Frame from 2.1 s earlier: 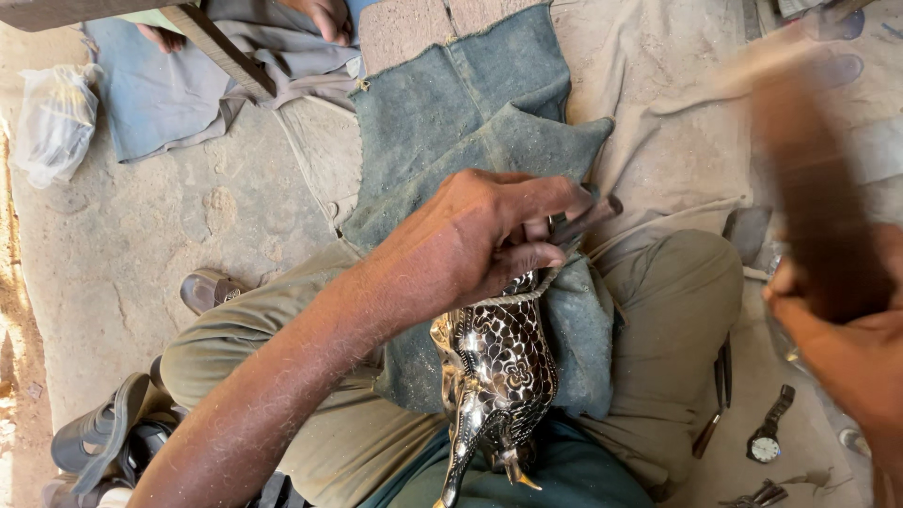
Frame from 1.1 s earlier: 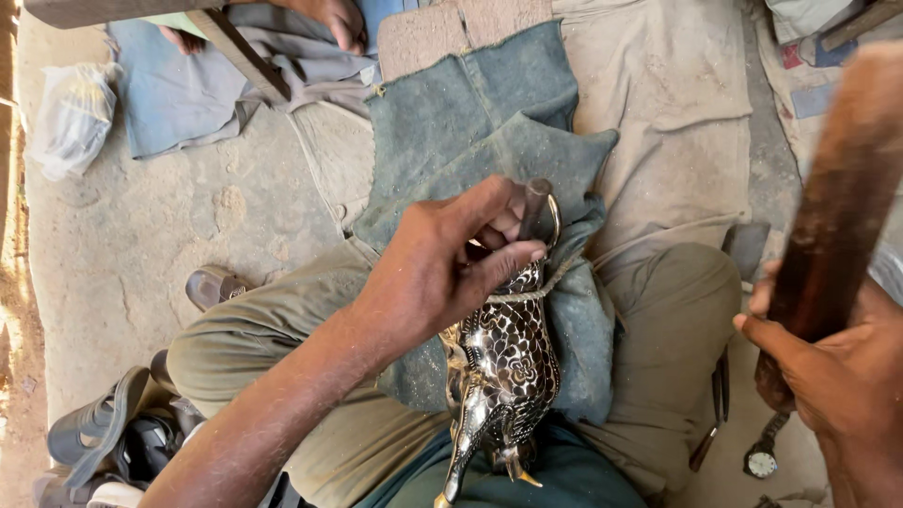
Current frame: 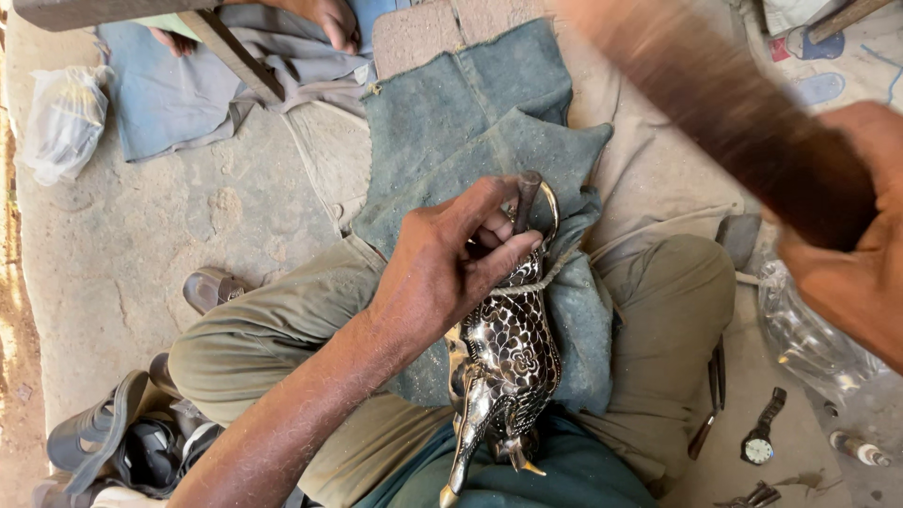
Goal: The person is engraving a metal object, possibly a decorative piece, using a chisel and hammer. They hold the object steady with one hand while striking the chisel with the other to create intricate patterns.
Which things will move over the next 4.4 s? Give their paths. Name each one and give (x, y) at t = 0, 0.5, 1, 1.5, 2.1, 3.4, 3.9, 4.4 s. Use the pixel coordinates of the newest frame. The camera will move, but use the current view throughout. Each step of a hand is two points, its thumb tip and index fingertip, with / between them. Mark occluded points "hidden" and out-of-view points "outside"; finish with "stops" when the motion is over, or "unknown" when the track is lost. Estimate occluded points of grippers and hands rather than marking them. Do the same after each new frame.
wooden striking stick: (727, 120) (671, 191) (688, 169) (743, 157) (706, 189) (761, 273) (763, 275) (814, 266)
small metal chisel: (523, 209) (528, 214) (533, 211) (538, 213) (531, 219) (554, 229) (558, 235) (562, 260)
left hand: (530, 247)/(522, 192) (534, 246)/(529, 192) (533, 246)/(535, 192) (534, 247)/(536, 192) (532, 255)/(529, 204) (554, 268)/(565, 219) (549, 265)/(569, 217) (553, 296)/(580, 245)
right hand: (772, 204)/(753, 141) (776, 231)/(752, 176) (774, 241)/(755, 207) (780, 252)/(764, 216) (766, 266)/(764, 234) (680, 343)/(698, 314) (684, 348)/(699, 318) (741, 341)/(765, 327)

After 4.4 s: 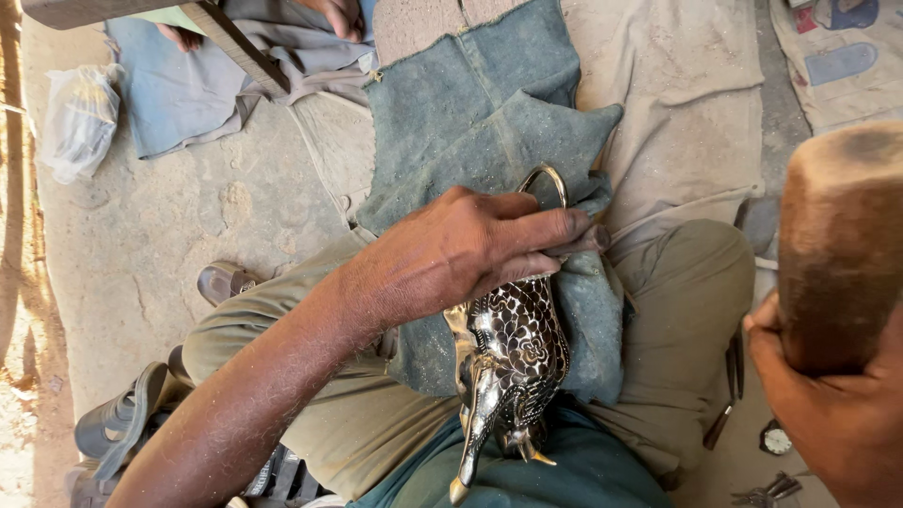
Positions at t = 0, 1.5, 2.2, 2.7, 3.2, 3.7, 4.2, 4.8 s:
wooden striking stick: (841, 247) (867, 302) (856, 300) (866, 231) (868, 251) (850, 302) (821, 202) (854, 186)
small metal chisel: (571, 246) (581, 237) (580, 232) (579, 231) (580, 234) (581, 239) (556, 217) (561, 217)
left hand: (562, 283)/(590, 229) (566, 265)/(597, 209) (567, 259)/(595, 198) (562, 262)/(590, 202) (559, 266)/(593, 204) (556, 269)/(597, 211) (549, 250)/(561, 196) (557, 248)/(572, 192)
right hand: (761, 327)/(787, 312) (764, 298)/(789, 284) (770, 302)/(786, 282) (771, 305)/(792, 271) (765, 310)/(784, 275) (750, 307)/(772, 285) (736, 310)/(751, 275) (792, 290)/(808, 271)

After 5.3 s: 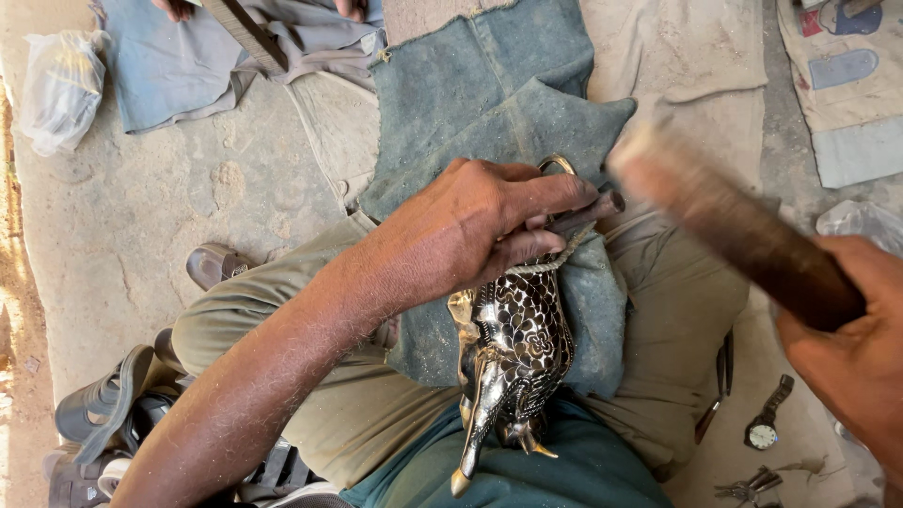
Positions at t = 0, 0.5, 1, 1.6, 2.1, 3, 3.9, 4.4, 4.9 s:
wooden striking stick: (736, 229) (742, 226) (773, 231) (820, 282) (820, 309) (782, 306) (724, 299) (711, 298) (826, 353)
small metal chisel: (581, 217) (584, 216) (588, 227) (590, 248) (595, 261) (597, 243) (592, 243) (587, 253) (600, 250)
left hand: (569, 248)/(592, 191) (563, 248)/(594, 187) (569, 257)/(603, 195) (562, 274)/(609, 230) (564, 274)/(604, 242) (570, 266)/(609, 227) (564, 270)/(613, 222) (573, 273)/(622, 232) (566, 267)/(605, 229)
right hand: (779, 291)/(793, 271) (768, 307)/(775, 277) (748, 309)/(768, 293) (702, 374)/(737, 331) (701, 377)/(739, 345) (721, 376)/(743, 367) (717, 379)/(754, 350) (694, 381)/(727, 360) (702, 404)/(731, 354)

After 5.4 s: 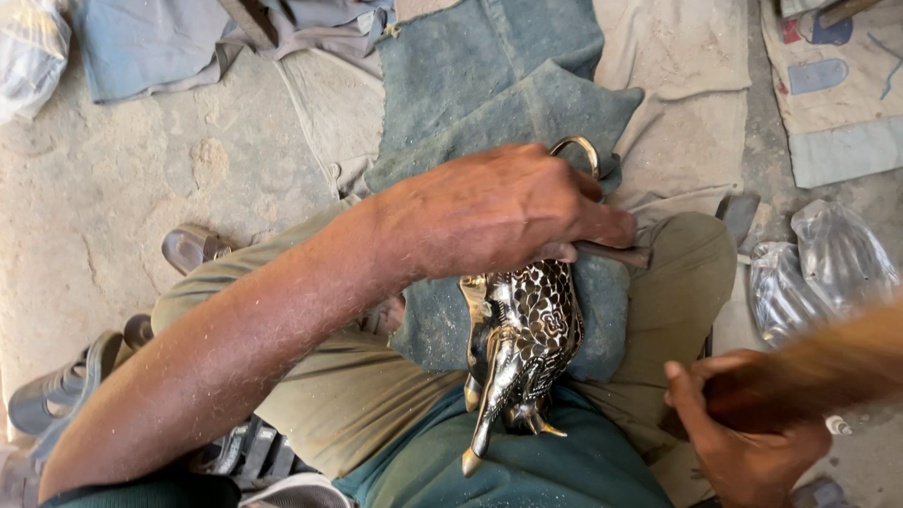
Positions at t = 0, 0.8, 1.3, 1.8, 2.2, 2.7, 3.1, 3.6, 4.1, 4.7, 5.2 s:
wooden striking stick: (804, 374) (814, 344) (826, 270) (785, 274) (767, 284) (755, 238) (747, 229) (809, 123) (875, 83) (811, 159) (893, 179)
small metal chisel: (607, 254) (598, 207) (606, 232) (607, 233) (551, 109) (513, 108) (560, 144) (589, 146) (606, 151) (619, 155) (626, 161)
left hand: (584, 246)/(638, 232) (578, 241)/(609, 185) (581, 254)/(610, 221) (578, 255)/(619, 221) (574, 167)/(582, 115) (526, 153)/(528, 102) (553, 187)/(571, 114) (568, 192)/(598, 128) (582, 195)/(618, 118) (589, 200)/(637, 125) (585, 204)/(645, 130)
right hand: (676, 372)/(697, 364) (734, 340)/(772, 320) (743, 323)/(774, 303) (688, 332)/(711, 313) (652, 330)/(679, 305) (673, 314)/(695, 270) (680, 300)/(698, 260) (767, 237)/(782, 197) (782, 231)/(799, 189) (776, 253)/(796, 207) (771, 258)/(797, 211)

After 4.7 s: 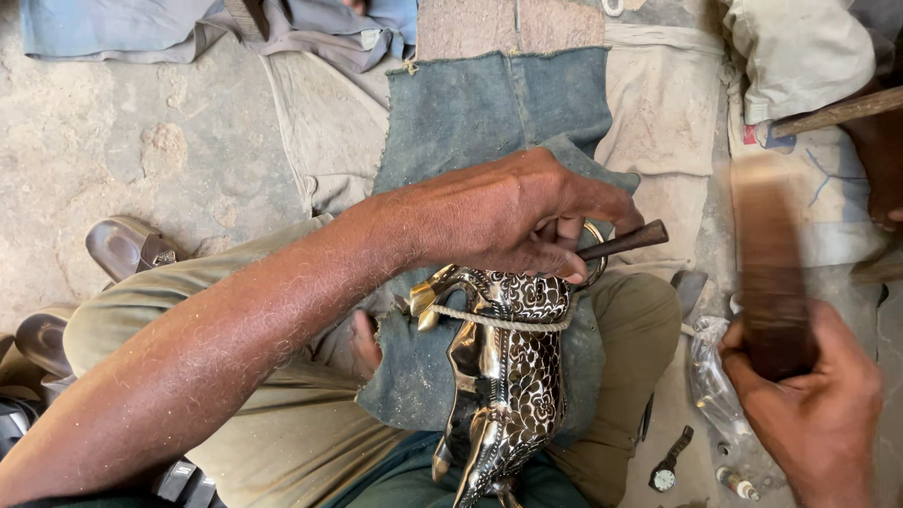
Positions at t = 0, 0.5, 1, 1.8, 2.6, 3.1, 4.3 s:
wooden striking stick: (770, 268) (837, 303) (834, 282) (852, 322) (797, 265) (802, 309) (738, 257)
small metal chisel: (618, 244) (623, 250) (626, 256) (627, 262) (615, 246) (585, 227) (595, 238)
left hand: (583, 281)/(638, 219) (578, 284)/(644, 225) (582, 284)/(648, 233) (589, 291)/(661, 242) (570, 275)/(625, 215) (571, 268)/(584, 211) (572, 275)/(607, 214)
right hand: (731, 346)/(753, 308) (727, 351)/(755, 314) (729, 350)/(758, 325) (743, 368)/(771, 344) (725, 343)/(762, 309) (708, 346)/(738, 316) (757, 327)/(779, 304)

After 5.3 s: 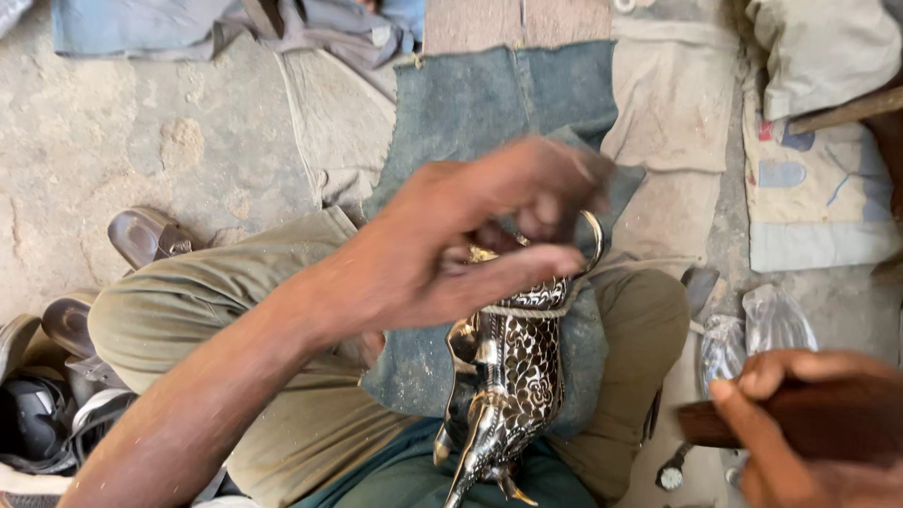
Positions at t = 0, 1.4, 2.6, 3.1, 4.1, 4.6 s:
wooden striking stick: (804, 421) (732, 315) (774, 293) (719, 101) (695, 93) (635, 154)
small metal chisel: (581, 190) hidden (525, 182) stops
left hand: (554, 268)/(575, 228) outside (537, 221)/(521, 186) (535, 221)/(520, 176) (535, 224)/(529, 171) (533, 224)/(531, 171)
right hand: (702, 378)/(768, 339) (599, 328)/(619, 315) (718, 290)/(762, 251) (737, 193)/(740, 137) (713, 198)/(693, 125) (706, 197)/(684, 127)

